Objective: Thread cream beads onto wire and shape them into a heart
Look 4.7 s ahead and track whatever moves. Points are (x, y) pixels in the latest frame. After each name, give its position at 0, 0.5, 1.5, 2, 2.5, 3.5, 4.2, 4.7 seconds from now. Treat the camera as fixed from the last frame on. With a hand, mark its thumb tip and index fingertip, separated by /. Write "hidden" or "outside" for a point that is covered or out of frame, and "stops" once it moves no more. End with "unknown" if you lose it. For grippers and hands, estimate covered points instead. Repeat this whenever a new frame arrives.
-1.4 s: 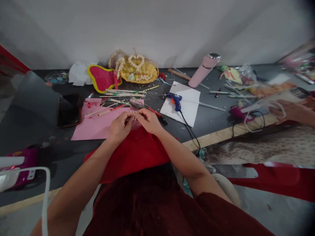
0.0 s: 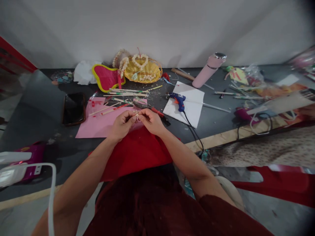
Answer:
thin wire with cream beads: (137, 114) (137, 114) (133, 113) (129, 110) (128, 109) (127, 111) (127, 111) (127, 113)
red-handled metal scissors: (150, 109) (150, 109) (150, 109) (150, 109) (162, 98) (143, 114) (142, 116) (143, 116)
left hand: (138, 117)/(136, 118) (136, 117)/(137, 118) (132, 113)/(134, 113) (130, 111)/(131, 111) (127, 110)/(129, 110) (129, 111)/(131, 114) (129, 112)/(131, 117) (131, 114)/(132, 118)
right hand: (138, 116)/(138, 116) (139, 116)/(138, 116) (143, 114)/(140, 113) (150, 118)/(153, 113) (153, 111)/(157, 111) (148, 124)/(145, 117) (149, 124)/(146, 110) (149, 125)/(146, 111)

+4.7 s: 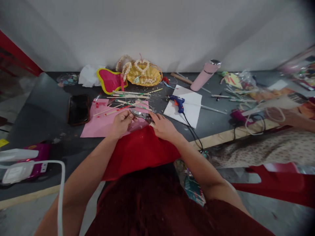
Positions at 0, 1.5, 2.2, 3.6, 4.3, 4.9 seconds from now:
red-handled metal scissors: (146, 117) (149, 120) (157, 110) (156, 107) stops
left hand: (135, 114)/(135, 119) (138, 118)/(137, 121) (132, 111)/(132, 113) (133, 115)/(135, 115) (128, 111)/(128, 110) (129, 117)/(132, 113)
right hand: (151, 125)/(149, 112) (155, 127)/(150, 114) (158, 116)/(159, 102) (142, 107)/(143, 118) (146, 114)/(138, 110) (144, 107)/(142, 107)

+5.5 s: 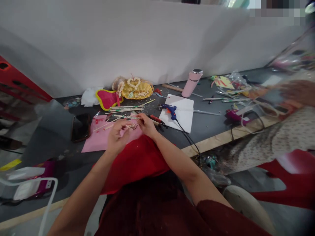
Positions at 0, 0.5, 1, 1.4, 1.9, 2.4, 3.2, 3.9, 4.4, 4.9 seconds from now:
right hand: (137, 120)/(135, 118) (137, 123)/(134, 121) (137, 122)/(134, 121) (140, 122)/(134, 120) (139, 126)/(135, 125) (137, 127)/(134, 127) (134, 126)/(131, 123) (133, 125)/(132, 121) (133, 125)/(131, 124) (132, 125)/(131, 125)

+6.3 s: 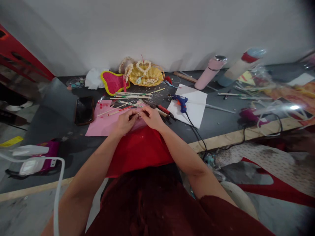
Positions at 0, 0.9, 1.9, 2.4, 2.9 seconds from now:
left hand: (138, 115)/(139, 115) (138, 113)/(138, 112) (138, 114)/(138, 112) (134, 111)/(134, 110) (133, 110)/(133, 110)
right hand: (140, 113)/(140, 114) (138, 113)/(139, 114) (138, 112)/(139, 114) (143, 114)/(141, 114) (155, 110)/(158, 108)

